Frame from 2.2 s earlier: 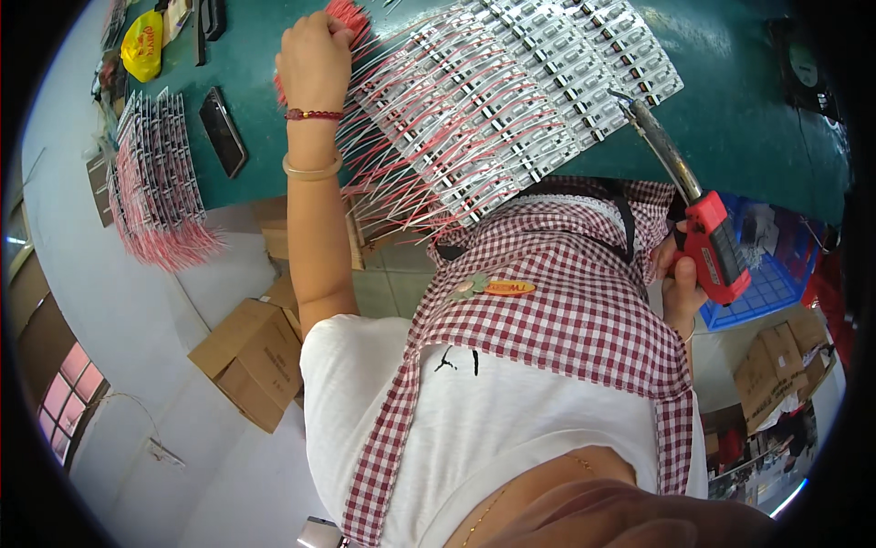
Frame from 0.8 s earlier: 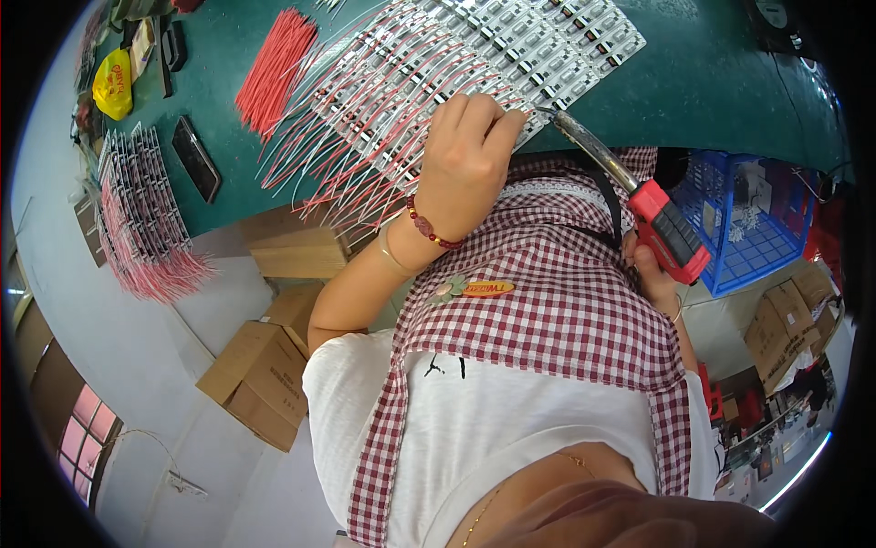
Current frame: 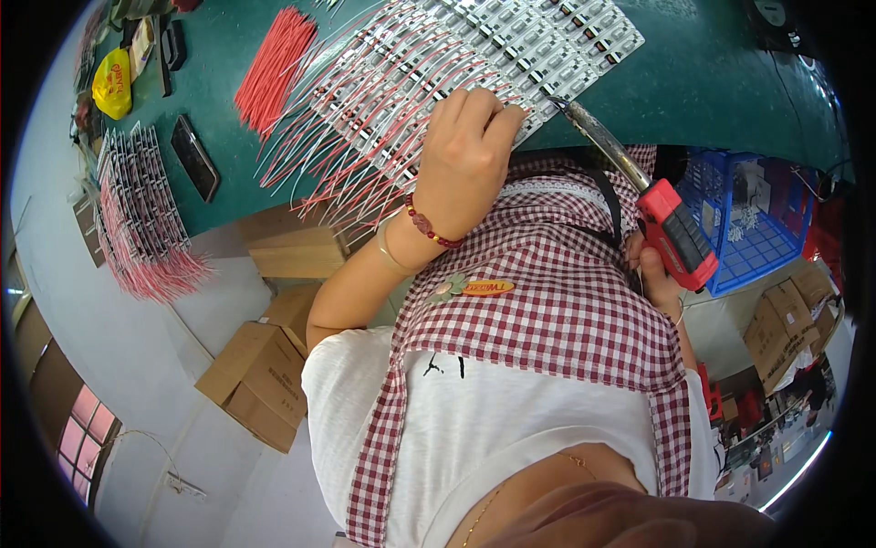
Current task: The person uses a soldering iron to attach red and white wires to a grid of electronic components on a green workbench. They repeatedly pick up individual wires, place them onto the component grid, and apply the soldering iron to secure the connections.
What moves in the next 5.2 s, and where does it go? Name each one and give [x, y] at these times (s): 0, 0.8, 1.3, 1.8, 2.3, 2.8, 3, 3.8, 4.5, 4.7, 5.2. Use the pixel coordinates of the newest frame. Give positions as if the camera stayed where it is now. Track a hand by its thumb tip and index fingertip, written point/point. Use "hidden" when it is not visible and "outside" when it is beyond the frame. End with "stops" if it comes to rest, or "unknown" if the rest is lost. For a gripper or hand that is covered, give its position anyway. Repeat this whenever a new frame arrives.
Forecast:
red soldering gun: [672, 229] [665, 228] [674, 232] [729, 186] [739, 148] [781, 167] [787, 158] [775, 147] [779, 151] [776, 144] [766, 137]
white component grid panel: [472, 66] [472, 66] [472, 66] [467, 68] [440, 97] [446, 107] stops
left hand: [510, 125]/[519, 115] [525, 116]/[522, 112] [521, 115]/[519, 111] [480, 169]/[482, 113] [460, 214]/[455, 155] outside outside outside outside outside outside
right hand: [628, 251]/[628, 235] [629, 249]/[629, 232] [632, 253]/[631, 240] [719, 208]/[687, 164] [737, 168]/[699, 129] [773, 182]/[737, 135] [781, 176]/[742, 128] [769, 165]/[729, 119] [772, 167]/[735, 122] [769, 163]/[731, 118] [761, 171]/[708, 116]

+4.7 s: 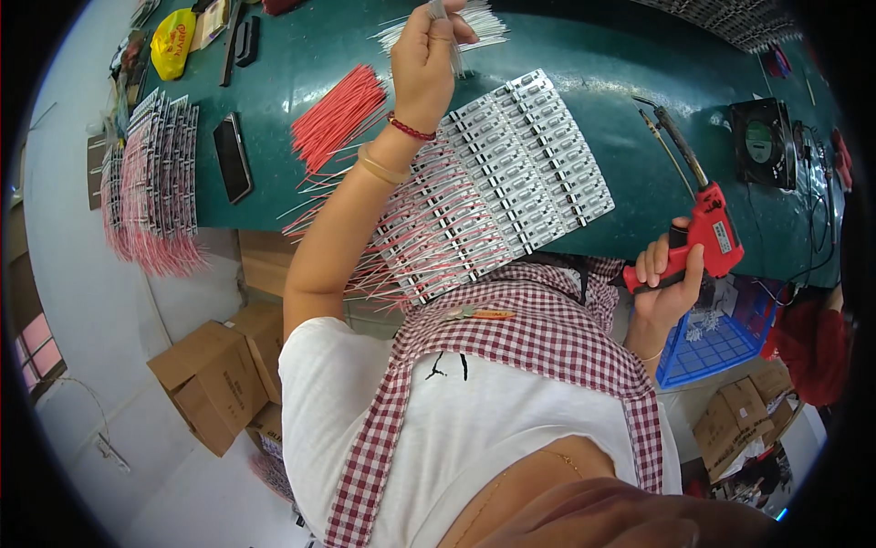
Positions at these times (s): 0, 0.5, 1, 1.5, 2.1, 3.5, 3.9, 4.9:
red soldering gun: [712, 232] [700, 226] [638, 182] [618, 185] [638, 194] [631, 223] [630, 226] [633, 241]
small bunch of white wires: [446, 25] [466, 80] [406, 134] [403, 134] [397, 126] [413, 141] [411, 142] [411, 165]
left hand: [447, 17]/[462, 10] [461, 82]/[470, 76] [473, 121]/[494, 104] [476, 121]/[493, 105] [477, 119]/[493, 101] [489, 139]/[509, 121] [489, 139]/[509, 122] [499, 151]/[518, 131]
right hand: [704, 245]/[679, 216] [693, 247]/[662, 214] [611, 205]/[602, 207] [584, 212]/[593, 211] [606, 216]/[605, 198] [602, 245]/[599, 250] [596, 249]/[596, 254] [600, 260]/[600, 253]

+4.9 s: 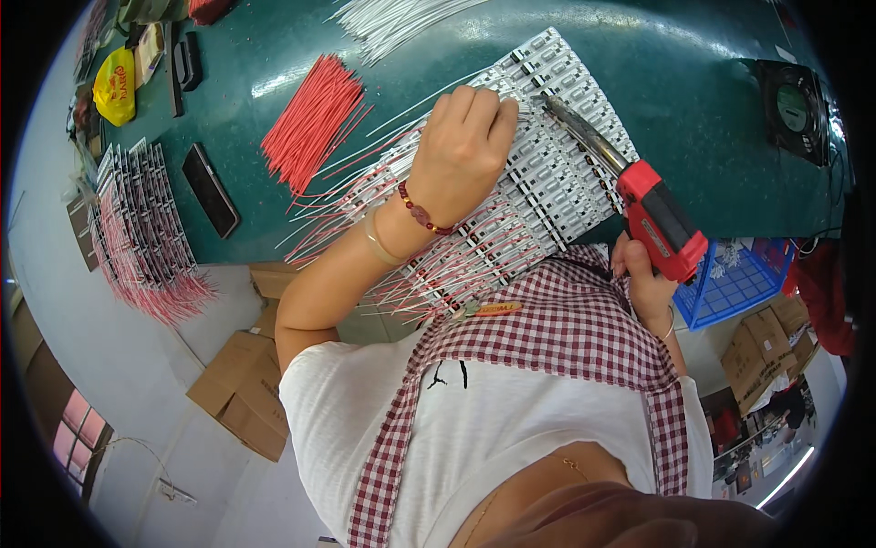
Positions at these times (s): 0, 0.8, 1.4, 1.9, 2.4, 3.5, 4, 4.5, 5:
red soldering gun: [657, 216] [670, 214] [654, 225] [668, 230] [655, 237] [668, 237] [651, 240] [664, 243] [656, 250]
small bunch of white wires: [396, 164] [396, 161] [406, 163] [404, 158] [416, 170] [413, 158] [423, 170] [422, 165] [432, 174]
left hand: [496, 128]/[515, 103] [494, 124]/[511, 103] [503, 139]/[522, 115] [502, 136]/[521, 114] [510, 148]/[531, 126] [508, 145]/[528, 124] [519, 154]/[539, 134] [515, 155]/[536, 133] [519, 167]/[543, 146]
right hand: [623, 241]/[622, 229] [638, 241]/[636, 203] [624, 247]/[621, 233] [636, 256]/[636, 214] [625, 259]/[624, 232] [636, 262]/[635, 220] [620, 263]/[618, 260] [635, 267]/[632, 229] [626, 269]/[622, 267]

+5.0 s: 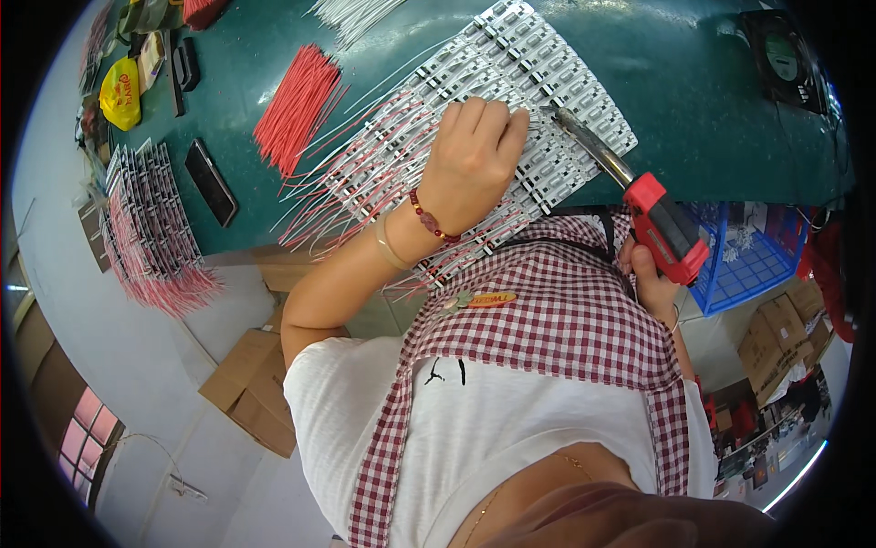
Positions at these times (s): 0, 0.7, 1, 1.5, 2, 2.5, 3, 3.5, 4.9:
red soldering gun: [661, 225] [669, 230] [659, 232] [667, 236] [660, 241] [664, 246] [659, 248] [661, 250] [665, 254]
left hand: [504, 139]/[527, 115] [506, 140]/[526, 115] [511, 147]/[533, 124] [512, 141]/[529, 121] [521, 156]/[541, 133] [521, 150]/[537, 131] [526, 161]/[547, 142] stops
right hand: [629, 246]/[625, 245] [638, 252]/[632, 238] [629, 253]/[626, 252] [636, 260]/[632, 226] [630, 263]/[626, 256] [631, 268]/[625, 257] [629, 271]/[625, 254] [626, 272]/[624, 252] [630, 275]/[626, 259]

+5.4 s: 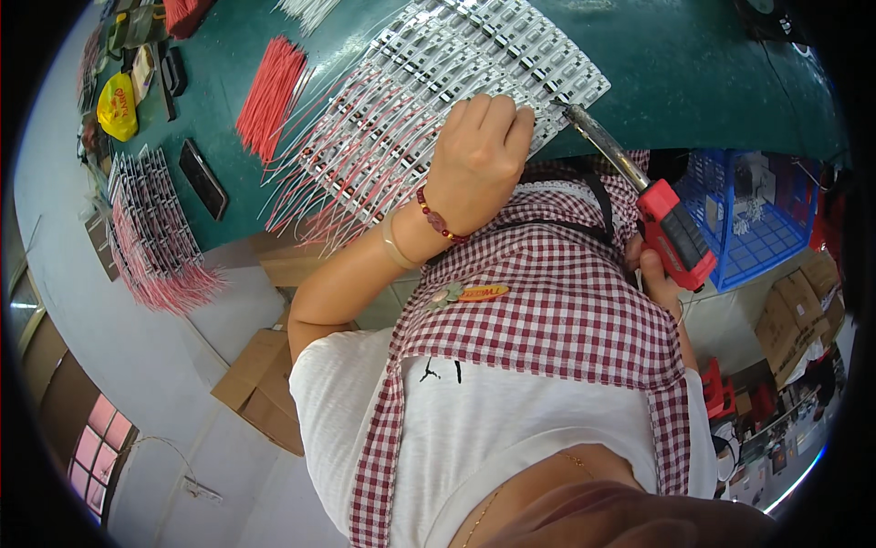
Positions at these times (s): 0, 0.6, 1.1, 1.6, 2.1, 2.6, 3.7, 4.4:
red soldering gun: [671, 230] [676, 228] [668, 232] [663, 235] [665, 238] [694, 227] [729, 180] [730, 180]
left hand: [513, 133]/[529, 115] [513, 130]/[527, 113] [518, 139]/[535, 121] [522, 138]/[538, 122] [522, 135]/[537, 119] [518, 134]/[519, 128] [286, 70]/[277, 70] [280, 72]/[275, 74]
right hand: [634, 253]/[629, 237] [638, 253]/[634, 239] [636, 255]/[632, 235] [628, 254]/[629, 240] [626, 255]/[627, 244] [662, 251]/[654, 210] [705, 205]/[682, 149] [706, 202]/[683, 147]

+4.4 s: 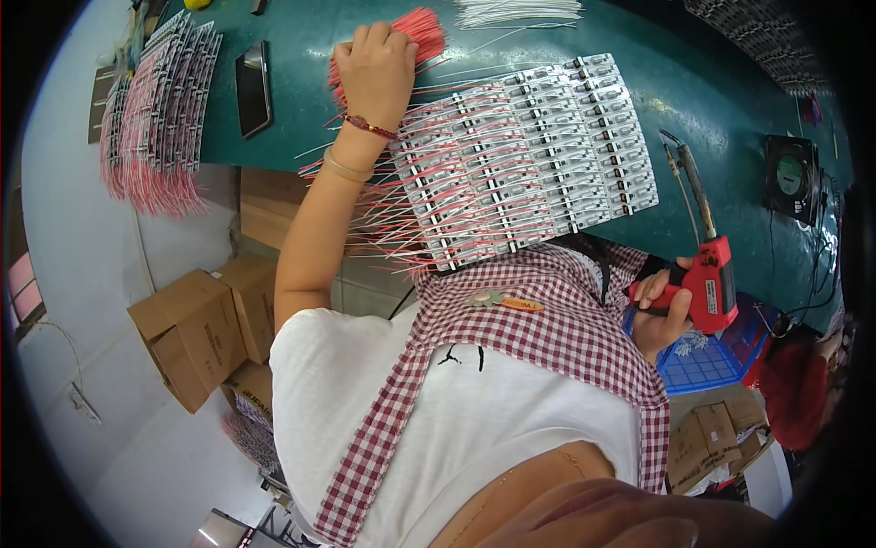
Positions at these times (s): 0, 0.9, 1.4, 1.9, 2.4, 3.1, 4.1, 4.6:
red soldering gun: [710, 284] [712, 280] [714, 276] [722, 277] [701, 190] [700, 212] [709, 225] [676, 210]
small bunch of red wires: [416, 38] [409, 12] [443, 22] [485, 27] [650, 224] [579, 196] [519, 110] [507, 95]
left hand: [414, 44]/[408, 43] [409, 10]/outside [446, 24]/[451, 3] [492, 44]/[499, 24] [642, 225]/[653, 219] [618, 217]/[625, 210] [563, 124]/[567, 120] [545, 103]/[566, 91]
right hand: [692, 293]/[683, 255] [693, 289]/[686, 253] [697, 289]/[687, 250] [709, 289]/[695, 242] [686, 213]/[670, 179] [645, 221]/[651, 205] [665, 229]/[672, 201] [640, 226]/[644, 230]

